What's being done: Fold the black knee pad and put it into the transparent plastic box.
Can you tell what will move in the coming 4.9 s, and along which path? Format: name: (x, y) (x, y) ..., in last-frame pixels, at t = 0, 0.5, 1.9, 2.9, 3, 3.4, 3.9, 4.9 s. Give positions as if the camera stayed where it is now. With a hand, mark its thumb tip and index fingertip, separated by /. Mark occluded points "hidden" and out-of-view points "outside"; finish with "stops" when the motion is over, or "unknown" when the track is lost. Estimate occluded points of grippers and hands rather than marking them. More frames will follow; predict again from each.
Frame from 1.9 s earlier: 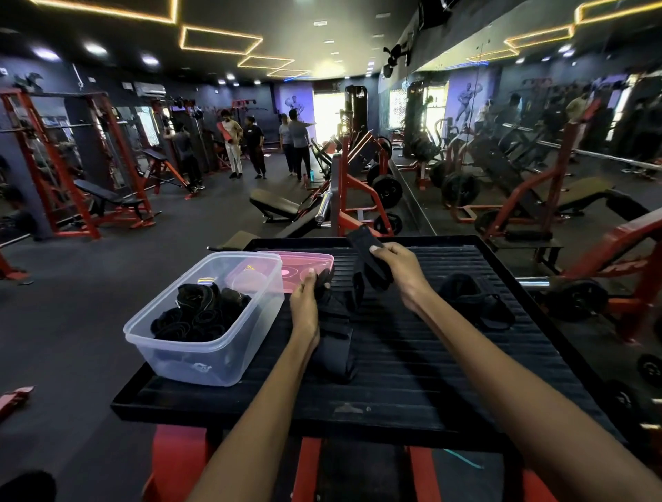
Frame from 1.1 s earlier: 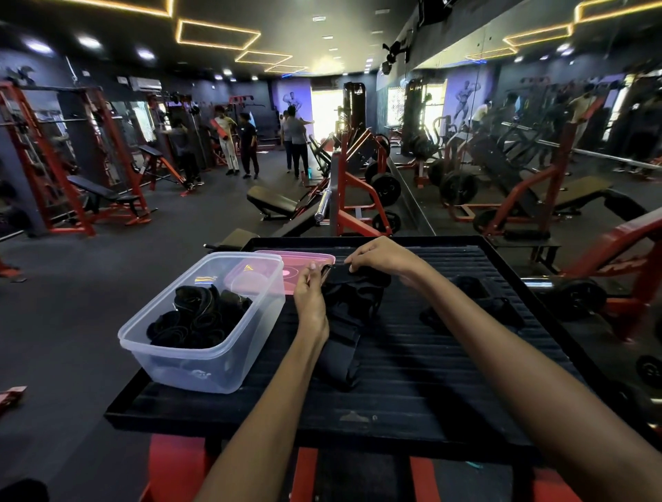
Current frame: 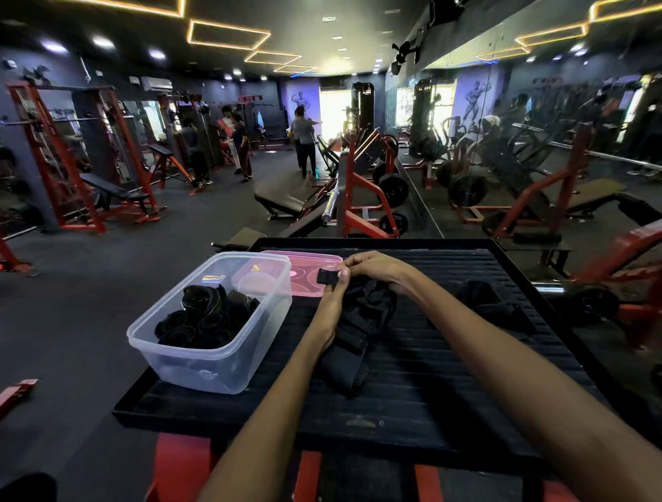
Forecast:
left hand: (355, 265)/(356, 269) (356, 279)/(363, 296) (338, 288)/(343, 293) (353, 282)/(344, 289) (352, 283)/(344, 293) (348, 282)/(321, 273) (328, 289)/(327, 289) (328, 291)/(322, 288)
right hand: (342, 275)/(339, 277) (375, 236)/(377, 230) (366, 334)/(359, 325) (391, 287)/(353, 298) (395, 284)/(354, 296) (367, 292)/(350, 291) (376, 298)/(356, 292) (362, 307)/(368, 278)

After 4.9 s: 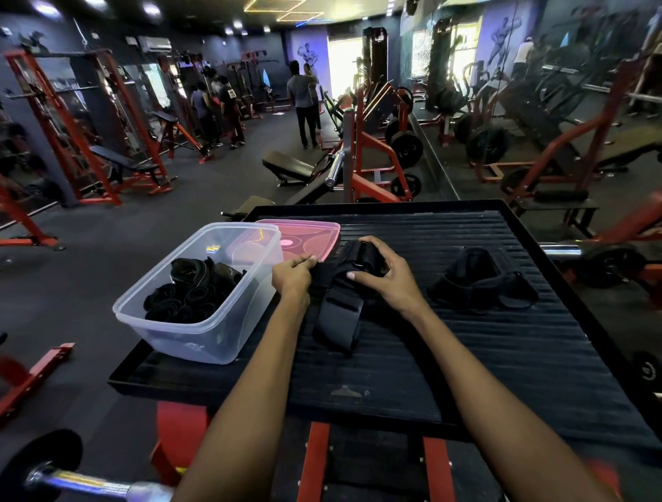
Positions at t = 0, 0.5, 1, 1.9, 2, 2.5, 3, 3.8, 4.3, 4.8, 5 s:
black knee pad: (346, 287) (343, 286) (340, 278) (339, 280) (331, 277) (321, 274) (327, 270) (338, 260) (345, 281) (341, 290) (336, 295)
left hand: (318, 261)/(313, 258) (312, 268)/(306, 269) (326, 222)/(319, 219) (357, 243)/(365, 249) (331, 232)/(344, 247) (283, 238)/(304, 242) (296, 237)/(309, 241) (308, 238)/(318, 245) (352, 293)/(340, 269) (346, 308)/(341, 276) (343, 311)/(333, 282)
right hand: (349, 277)/(356, 247) (355, 283)/(359, 251) (349, 275)/(353, 246) (337, 276)/(362, 235) (345, 265)/(365, 240) (327, 326)/(337, 279) (361, 279)/(363, 268) (376, 256)/(369, 256) (380, 254)/(371, 253) (359, 267)/(348, 267) (351, 269)/(337, 274)

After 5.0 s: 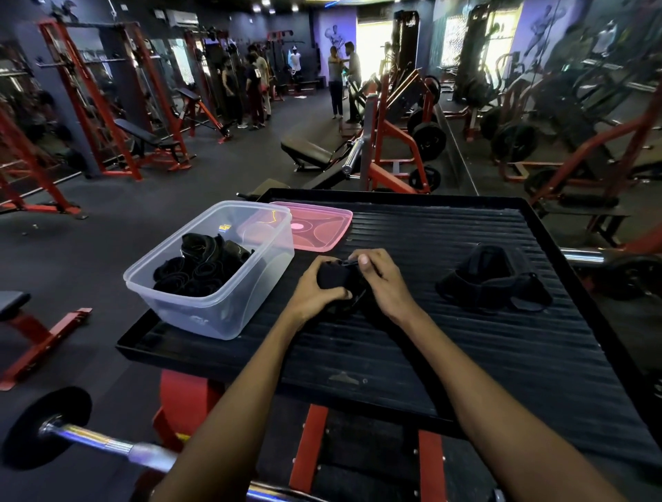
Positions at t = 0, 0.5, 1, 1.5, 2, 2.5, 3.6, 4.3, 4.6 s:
black knee pad: (342, 282) (339, 284) (333, 272) (331, 270) (324, 271) (324, 277) (324, 277) (330, 281) (334, 285)
left hand: (348, 298)/(340, 269) (351, 299)/(341, 269) (329, 271)/(316, 251) (324, 261)/(318, 253) (328, 269)/(318, 253) (326, 285)/(322, 254) (332, 295)/(317, 258) (333, 291)/(321, 258) (325, 287)/(331, 264)
right hand: (359, 256)/(345, 261) (350, 270)/(342, 267) (338, 280)/(352, 251) (333, 281)/(335, 262) (334, 279)/(336, 256) (326, 290)/(329, 262) (338, 295)/(347, 279) (340, 281)/(343, 267) (333, 287)/(328, 255)

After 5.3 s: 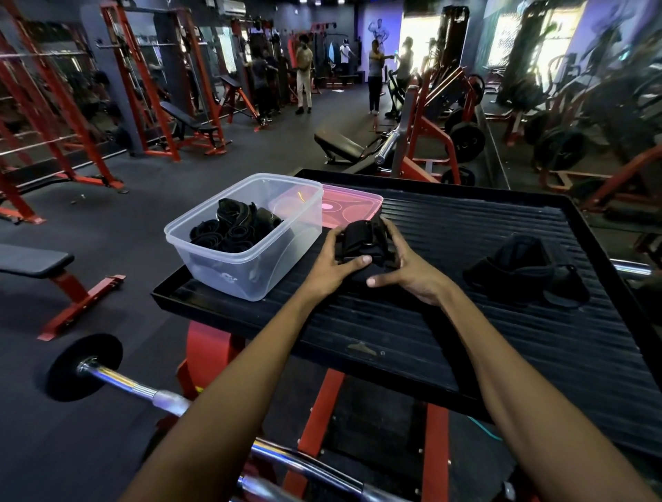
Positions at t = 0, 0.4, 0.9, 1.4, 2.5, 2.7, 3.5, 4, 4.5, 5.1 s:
black knee pad: (365, 247) (368, 251) (366, 252) (365, 255) (363, 261) (362, 263) (361, 256) (361, 259) (351, 266) (311, 260)
left hand: (369, 263)/(353, 233) (373, 266)/(362, 228) (379, 274)/(355, 228) (368, 241)/(353, 225) (356, 230)/(364, 241) (352, 229)/(364, 241) (367, 240)/(372, 243) (364, 237)/(367, 243) (350, 235)/(349, 257) (287, 266)/(286, 253)
right hand: (367, 288)/(371, 223) (369, 290)/(375, 226) (361, 276)/(373, 235) (369, 231)/(355, 233) (360, 228)/(369, 242) (347, 244)/(356, 244) (360, 245)/(360, 243) (357, 240)/(357, 243) (332, 294)/(347, 245) (296, 286)/(316, 251)

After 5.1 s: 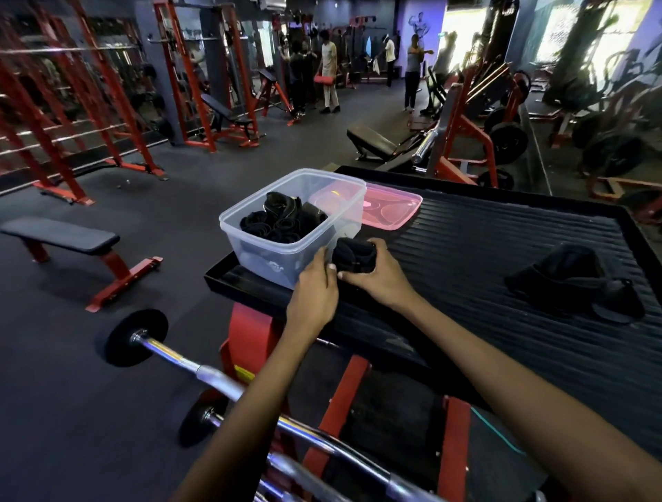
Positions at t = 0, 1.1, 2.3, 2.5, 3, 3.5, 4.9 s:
black knee pad: (354, 256) (355, 269) stops
black knee pad: (572, 284) (572, 284) (499, 222) (496, 225) (466, 285) (445, 279) (482, 272)
left hand: (331, 261)/(330, 248) (406, 275)/(408, 250) (454, 266)/(473, 276) (472, 278)/(479, 288) (445, 279)/(457, 269) (433, 269)/(440, 254) (439, 267)/(445, 230)
right hand: (338, 280)/(359, 247) (421, 302)/(444, 274) (549, 212)/(550, 197) (559, 211)/(556, 207) (472, 242)/(467, 240) (448, 235)/(475, 272) (507, 244)/(501, 247)

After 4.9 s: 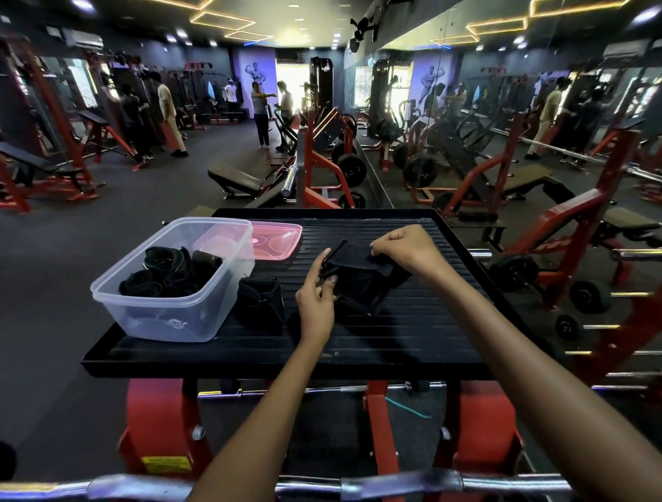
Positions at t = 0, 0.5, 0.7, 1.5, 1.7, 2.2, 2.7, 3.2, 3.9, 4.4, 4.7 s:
black knee pad: (362, 275) (363, 278) (365, 280) (351, 288) (357, 291) (361, 283) (343, 278) (358, 285) (355, 266) (351, 281) (347, 288)
left hand: (331, 280)/(329, 249) (329, 286)/(315, 246) (332, 286)/(315, 245) (321, 290)/(322, 264) (329, 287)/(334, 258) (325, 269)/(333, 254) (324, 260)/(323, 255) (347, 260)/(355, 259) (336, 237)/(349, 248) (326, 244)/(323, 264) (310, 264)/(314, 284)
right hand: (372, 250)/(369, 253) (325, 239)/(338, 239) (323, 254)/(331, 253) (379, 259)/(374, 254) (386, 268)/(373, 264) (394, 282)/(390, 268) (364, 276)/(364, 280) (368, 257)/(361, 266) (371, 284)/(388, 268) (361, 293)/(366, 280) (354, 303)/(364, 272)

